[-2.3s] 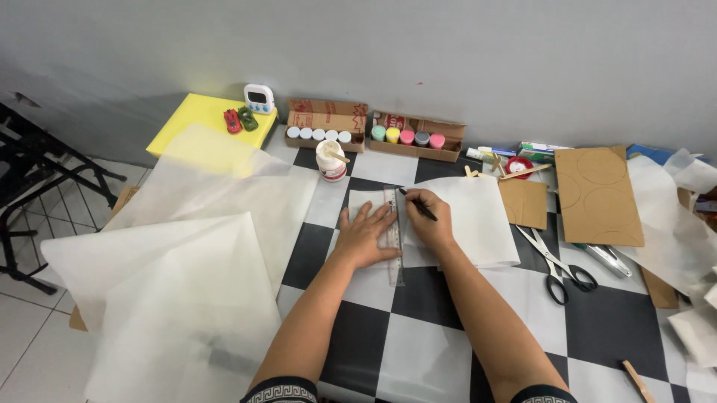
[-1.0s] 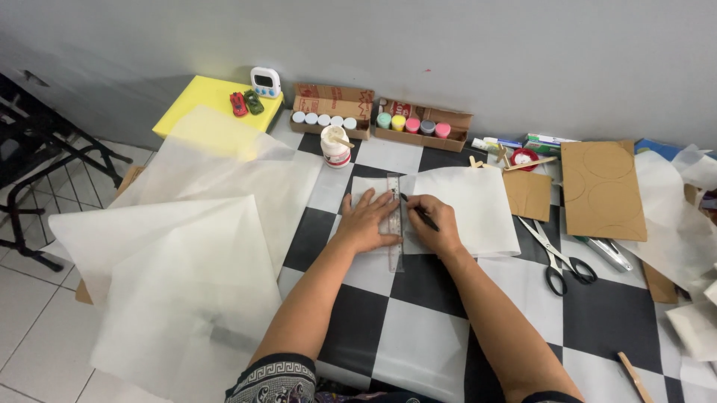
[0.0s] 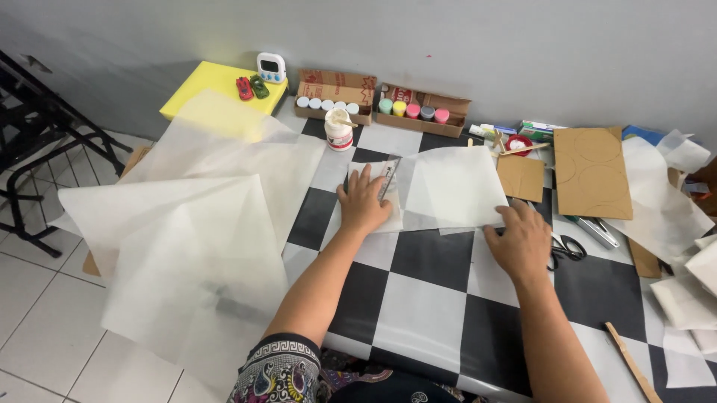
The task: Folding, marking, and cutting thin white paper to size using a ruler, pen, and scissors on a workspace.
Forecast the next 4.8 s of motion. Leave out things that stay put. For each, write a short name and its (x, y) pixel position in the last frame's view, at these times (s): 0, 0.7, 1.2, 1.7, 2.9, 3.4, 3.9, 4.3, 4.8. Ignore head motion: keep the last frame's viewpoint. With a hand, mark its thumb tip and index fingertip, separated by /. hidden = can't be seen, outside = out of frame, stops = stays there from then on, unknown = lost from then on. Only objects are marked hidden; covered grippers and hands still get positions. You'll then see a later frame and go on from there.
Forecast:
clear plastic ruler: (384, 185) (376, 167) (359, 162) (358, 161) hidden hidden (335, 164) stops
black-handled scissors: (559, 245) (559, 245) (559, 245) (546, 231) (522, 202) (448, 246) (440, 243) (415, 242) (415, 240)
thin white paper sheet: (431, 190) (431, 187) (432, 186) (431, 188) (399, 189) (398, 185) (393, 188) (388, 191) (382, 189)
small printed cardboard rectangle: hidden hidden hidden hidden (322, 189) (322, 198) (317, 210) (313, 214) (309, 214)
left hand: (385, 203)/(383, 179) (391, 202)/(385, 174) (379, 198)/(374, 168) (375, 192)/(366, 167) (367, 212)/(369, 201) (366, 201)/(357, 184) (372, 201)/(354, 181) (368, 201)/(352, 182) (380, 216)/(348, 182)
right hand: (488, 228)/(498, 211) (452, 227)/(458, 208) (453, 227)/(457, 211) (553, 256)/(560, 238) (525, 225)/(527, 199) (449, 257)/(449, 262) (441, 255)/(441, 260) (411, 248)/(416, 255) (412, 249)/(417, 255)

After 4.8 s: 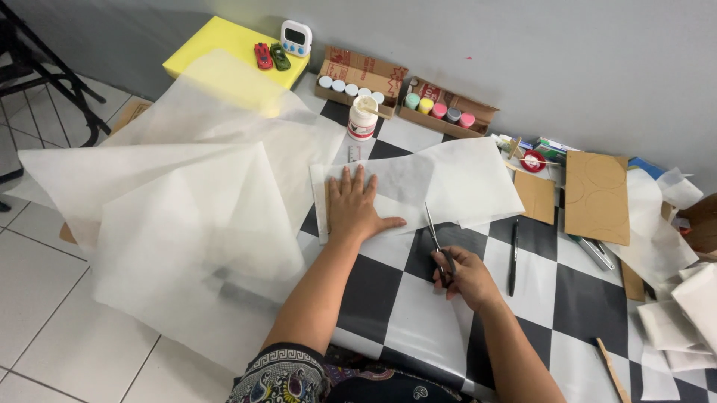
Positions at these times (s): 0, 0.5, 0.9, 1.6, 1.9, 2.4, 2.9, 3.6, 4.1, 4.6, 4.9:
black-handled scissors: (438, 246) (437, 247) (438, 248) (435, 243) (434, 237) (434, 234) (430, 225) (432, 221) (428, 211) stops
right hand: (431, 254)/(432, 259) (429, 261)/(430, 262) (434, 261)/(430, 260) (429, 258)/(431, 260) (428, 253)/(430, 253) (425, 250)/(430, 252) (421, 240)/(425, 243) (420, 235)/(431, 235) (416, 223)/(432, 230) (417, 224)/(433, 229) (416, 216)/(432, 225)

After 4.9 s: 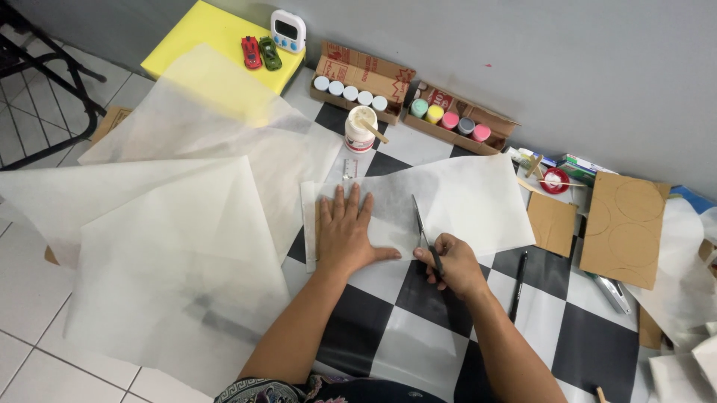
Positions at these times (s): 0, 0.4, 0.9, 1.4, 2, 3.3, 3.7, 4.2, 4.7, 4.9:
black-handled scissors: (427, 242) (427, 240) (428, 242) (429, 241) (426, 237) (425, 234) (425, 232) (425, 225) (424, 222) (423, 219)
thin white paper sheet: (404, 213) (404, 213) (403, 214) (400, 215) (399, 215) (397, 216) (394, 216) (391, 216) stops
right hand: (413, 250)/(430, 258) (413, 250)/(431, 258) (413, 255)/(431, 260) (414, 253)/(431, 259) (412, 246)/(430, 254) (410, 245)/(429, 252) (412, 242)/(430, 248) (410, 238)/(428, 246) (409, 234)/(429, 241) (407, 229)/(427, 239)

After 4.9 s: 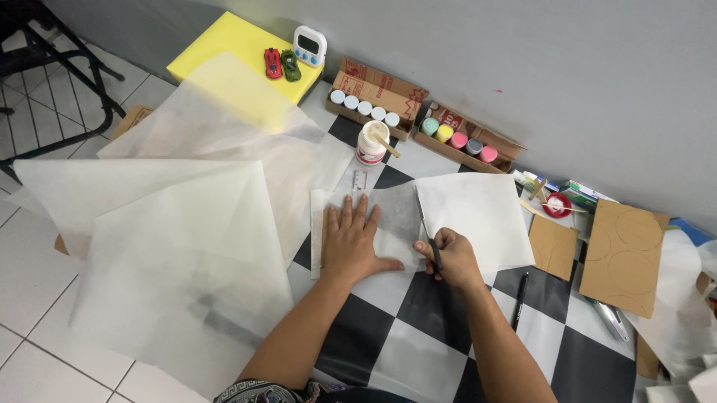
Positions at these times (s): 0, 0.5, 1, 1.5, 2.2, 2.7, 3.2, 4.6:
black-handled scissors: (428, 233) (427, 227) (426, 222) (464, 222) (655, 288) (566, 303) (539, 255) (539, 255)
thin white paper sheet: (394, 228) (391, 227) (388, 227) (381, 234) (383, 234) (420, 255) (420, 248) (425, 257)
folded white paper piece: hidden hidden hidden (490, 215) (649, 242) (634, 293) (624, 302) (624, 302)
small printed cardboard rectangle: (326, 237) (325, 236) (325, 236) (327, 240) (356, 238) (395, 242) (400, 233) (422, 262)
left hand: (408, 268)/(376, 208) (407, 267)/(376, 209) (408, 267)/(376, 208) (409, 258)/(377, 206) (341, 231)/(320, 231) (391, 221)/(383, 204) (391, 211)/(391, 197) (428, 248)/(416, 223)
right hand: (412, 242)/(431, 253) (412, 238)/(431, 246) (409, 231)/(428, 241) (442, 237)/(469, 213) (675, 299)/(668, 297) (593, 320)/(598, 307) (506, 274)/(516, 261) (445, 288)/(449, 271)

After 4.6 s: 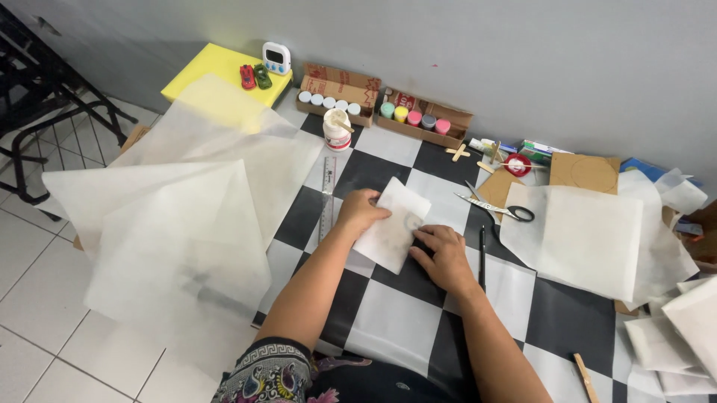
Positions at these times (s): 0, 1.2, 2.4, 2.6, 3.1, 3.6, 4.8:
thin white paper sheet: (392, 225) (411, 218) (418, 222) (413, 222) (414, 206) (403, 210) (409, 205)
small printed cardboard rectangle: (390, 229) (411, 225) (419, 227) (414, 227) (410, 208) (401, 211) (408, 205)
left hand: (393, 216)/(383, 198) (403, 204)/(405, 199) (409, 216)/(415, 199) (423, 233)/(429, 222) (416, 235)/(433, 222) (417, 223)/(425, 204) (401, 203)/(392, 175)
right hand: (412, 249)/(415, 235) (438, 230)/(436, 229) (439, 229)/(439, 231) (437, 239)/(437, 238) (460, 235)/(456, 233) (436, 221)/(435, 208) (415, 215)/(434, 196)

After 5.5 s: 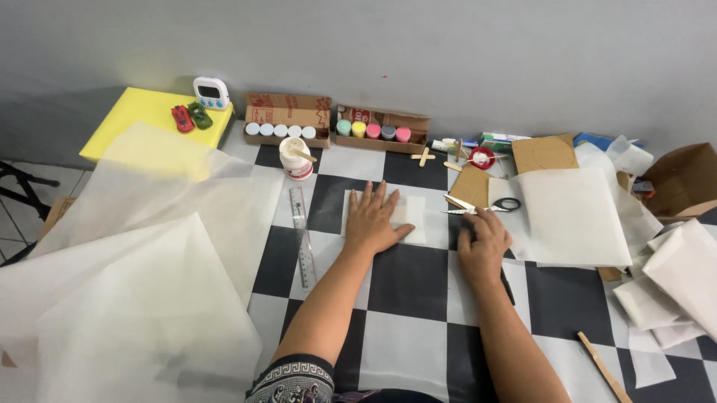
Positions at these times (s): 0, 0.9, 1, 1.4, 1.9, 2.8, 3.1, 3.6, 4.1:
black-handled scissors: (479, 209) (478, 221) (480, 222) (484, 222) (482, 222) (484, 231) (484, 231) (519, 202) (468, 248)
thin white paper sheet: (385, 217) (381, 210) (382, 210) (380, 210) (384, 210) (379, 224) (390, 240) stops
small printed cardboard rectangle: hidden hidden hidden hidden (382, 211) (377, 229) (390, 246) (385, 246) (382, 248)
left hand: (413, 227)/(396, 194) (408, 216)/(390, 187) (409, 218)/(391, 188) (406, 214)/(391, 186) (395, 208)/(388, 187) (385, 216)/(379, 203) (393, 224)/(390, 217) (388, 224)/(392, 218) (393, 228)/(391, 220)
right hand: (465, 231)/(465, 216) (484, 226)/(490, 214) (488, 228)/(495, 218) (531, 234)/(532, 218) (498, 242)/(489, 221) (503, 255)/(492, 227) (498, 251)/(493, 229) (525, 233)/(522, 201) (466, 279)/(463, 257)

